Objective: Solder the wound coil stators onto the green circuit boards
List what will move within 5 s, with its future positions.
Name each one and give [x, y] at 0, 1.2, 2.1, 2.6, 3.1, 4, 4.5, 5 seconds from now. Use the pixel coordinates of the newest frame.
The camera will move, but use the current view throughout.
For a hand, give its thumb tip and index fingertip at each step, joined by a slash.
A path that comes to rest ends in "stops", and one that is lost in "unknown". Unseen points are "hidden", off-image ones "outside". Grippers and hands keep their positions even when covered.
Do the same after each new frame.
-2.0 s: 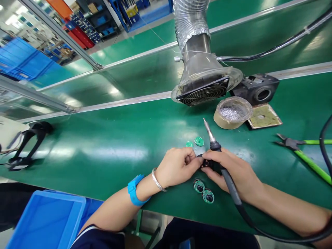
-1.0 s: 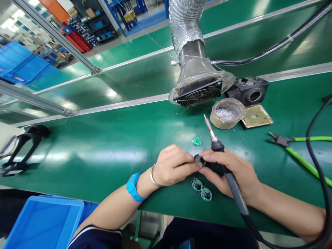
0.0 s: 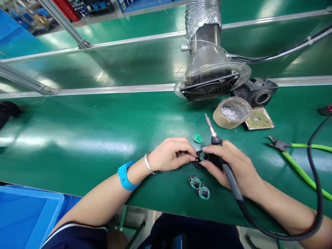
soldering iron: [224, 159] [221, 161] [223, 174] [256, 192] [256, 198] [250, 199] [252, 199] [230, 170]
right hand: [205, 162]/[203, 151] [207, 158]/[200, 152] [209, 166]/[200, 162] [239, 182]/[226, 168] [235, 182]/[224, 175] [231, 184]/[221, 178] [237, 186]/[226, 180] [215, 160]/[207, 151]

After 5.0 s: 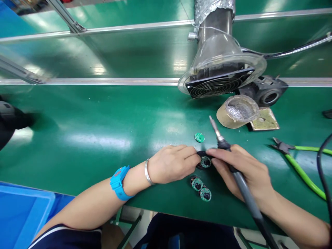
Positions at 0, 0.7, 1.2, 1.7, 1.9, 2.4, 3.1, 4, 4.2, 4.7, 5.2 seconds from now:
soldering iron: [237, 174] [231, 179] [245, 183] [267, 194] [266, 196] [267, 196] [260, 170] [234, 170] [234, 171] [230, 174] [231, 177]
left hand: [196, 163]/[194, 162] [200, 166]/[197, 166] [193, 165]/[195, 166] [193, 166]/[195, 167] [192, 165]/[195, 167] [193, 166]/[194, 168] [195, 168]/[197, 162] [202, 165]/[203, 161] [197, 161]/[198, 163] [200, 165]/[199, 167] [194, 167]/[195, 169]
right hand: [219, 161]/[212, 153] [213, 166]/[206, 161] [223, 171]/[215, 159] [244, 187]/[231, 179] [244, 188]/[231, 181] [248, 188]/[234, 179] [233, 158]/[232, 150] [211, 163]/[211, 155] [211, 163]/[211, 156] [213, 166]/[208, 164] [216, 168]/[209, 163]

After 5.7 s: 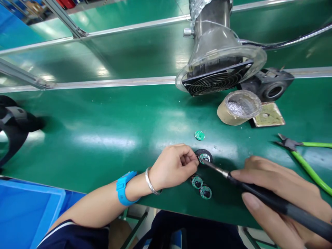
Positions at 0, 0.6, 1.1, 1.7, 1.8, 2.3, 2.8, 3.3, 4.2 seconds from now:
soldering iron: [271, 199] [269, 195] [272, 198] [272, 196] [274, 194] [322, 175] [331, 166] hidden [264, 203]
thin solder wire: [210, 22] [210, 22] [210, 22] [210, 22] [210, 22] [210, 22] outside hidden [122, 107]
left hand: [194, 164]/[195, 166] [196, 163]/[195, 165] [195, 164]/[196, 165] [195, 163]/[196, 165] [196, 162]/[196, 165] [197, 163]/[197, 165] [213, 18]/[217, 13] unknown
right hand: [246, 187]/[231, 176] [248, 189]/[234, 178] [246, 189]/[233, 178] [249, 189]/[236, 178] [250, 186]/[238, 175] [281, 167]/[280, 156] unknown

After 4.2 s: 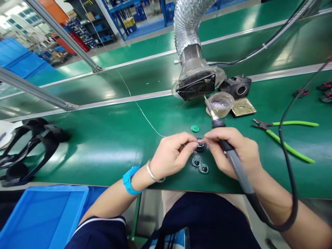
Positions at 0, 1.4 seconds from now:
soldering iron: [228, 147] [243, 155]
thin solder wire: [139, 107] [141, 114]
right hand: [213, 142]/[212, 135] [226, 148]/[219, 144]

